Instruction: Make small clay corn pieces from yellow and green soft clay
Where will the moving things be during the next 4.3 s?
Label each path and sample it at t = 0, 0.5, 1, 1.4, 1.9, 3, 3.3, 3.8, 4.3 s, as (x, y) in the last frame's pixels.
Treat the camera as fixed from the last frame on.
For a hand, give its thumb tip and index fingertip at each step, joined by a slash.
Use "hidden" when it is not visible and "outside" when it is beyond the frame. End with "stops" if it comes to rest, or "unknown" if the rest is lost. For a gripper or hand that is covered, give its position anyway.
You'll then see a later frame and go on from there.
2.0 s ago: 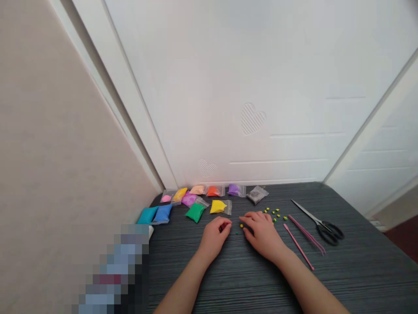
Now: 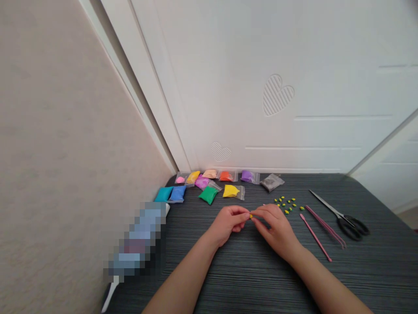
left hand: (249, 215)/(250, 217) (249, 213)/(251, 214) (250, 215)/(250, 218) (251, 215)/(251, 218) (250, 215)/(250, 221) (249, 215)/(252, 219) (249, 214)/(252, 216) (251, 216)/(251, 219) (237, 203)/(238, 203)
right hand: (256, 221)/(250, 215) (257, 220)/(254, 217) (256, 220)/(253, 216) (256, 221)/(252, 215) (255, 222)/(251, 214) (256, 221)/(251, 216) (256, 220)/(252, 215) (256, 221)/(251, 216) (259, 213)/(257, 210)

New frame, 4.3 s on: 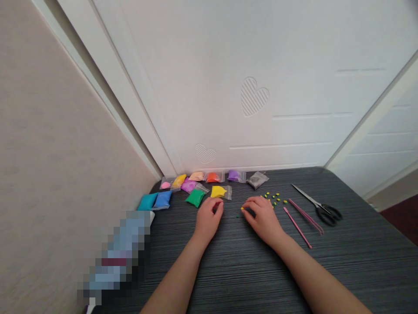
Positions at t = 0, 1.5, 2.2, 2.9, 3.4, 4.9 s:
left hand: (223, 204)/(225, 204) (231, 210)/(234, 206) (231, 212)/(233, 206) (234, 217)/(238, 211) stops

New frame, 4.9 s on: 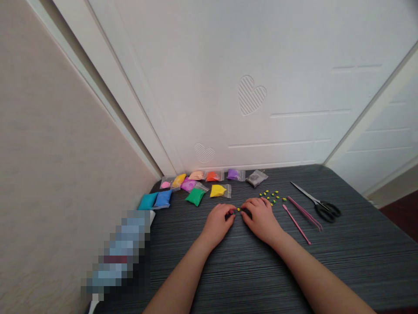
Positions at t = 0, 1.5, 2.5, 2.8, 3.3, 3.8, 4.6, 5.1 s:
left hand: (233, 216)/(238, 211) (233, 215)/(237, 207) (230, 217)/(236, 206) (225, 210)/(228, 205) (220, 213)/(222, 209) (214, 216)/(215, 213) (216, 215)/(219, 214) (220, 205)/(223, 206)
right hand: (244, 212)/(242, 209) (245, 212)/(242, 208) (247, 210)/(241, 209) (250, 236)/(239, 225) (244, 248)/(240, 233) (243, 252)/(241, 234) (244, 245)/(238, 232) (243, 251)/(236, 231)

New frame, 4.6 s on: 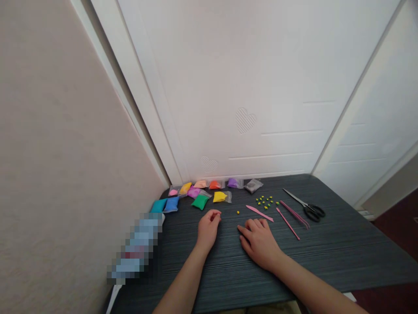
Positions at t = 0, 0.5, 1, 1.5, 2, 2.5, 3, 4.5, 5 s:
right hand: (243, 236)/(238, 227) (242, 242)/(236, 227) (241, 244)/(236, 229) (241, 248)/(237, 230) (241, 250)/(236, 231) (241, 249)/(236, 229) (242, 245)/(238, 227) (235, 237)/(233, 220) (236, 238)/(234, 221)

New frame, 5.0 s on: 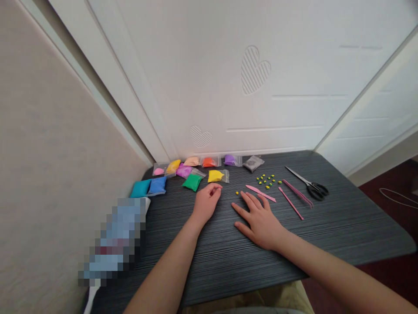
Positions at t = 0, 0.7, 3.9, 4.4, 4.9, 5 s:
left hand: (220, 189)/(222, 189) (219, 190)/(222, 190) (222, 198)/(233, 201) (218, 186)/(225, 187) stops
right hand: (238, 225)/(233, 205) (235, 222)/(231, 203) (240, 211)/(237, 210) (237, 225)/(232, 207) (236, 228)/(232, 206) unknown

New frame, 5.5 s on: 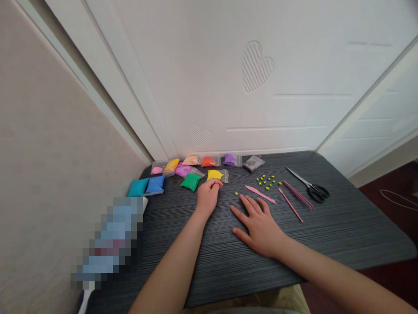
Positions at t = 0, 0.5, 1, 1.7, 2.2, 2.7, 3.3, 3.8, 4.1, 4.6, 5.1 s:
flat pink plastic clay knife: (260, 194) (260, 194) (259, 194) (249, 217) (248, 219) (245, 216) (246, 219) (246, 219) (248, 220) (251, 220) (261, 205)
left hand: (217, 185)/(223, 186) (217, 185)/(223, 186) (217, 185)/(223, 186) (217, 185)/(223, 186) (218, 186)/(223, 187) (218, 186)/(223, 187) (217, 186)/(223, 187) (217, 186)/(223, 187) (217, 186)/(223, 186) (217, 186)/(223, 187) (232, 193)/(235, 189)
right hand: (236, 231)/(233, 208) (248, 241)/(242, 218) (263, 195)/(263, 196) (252, 222)/(253, 221) (250, 223)/(253, 225) (249, 222)/(252, 225) (250, 225)/(253, 227) (251, 225)/(253, 227) (252, 225)/(255, 228) (257, 225)/(258, 228) (268, 210)/(264, 200)

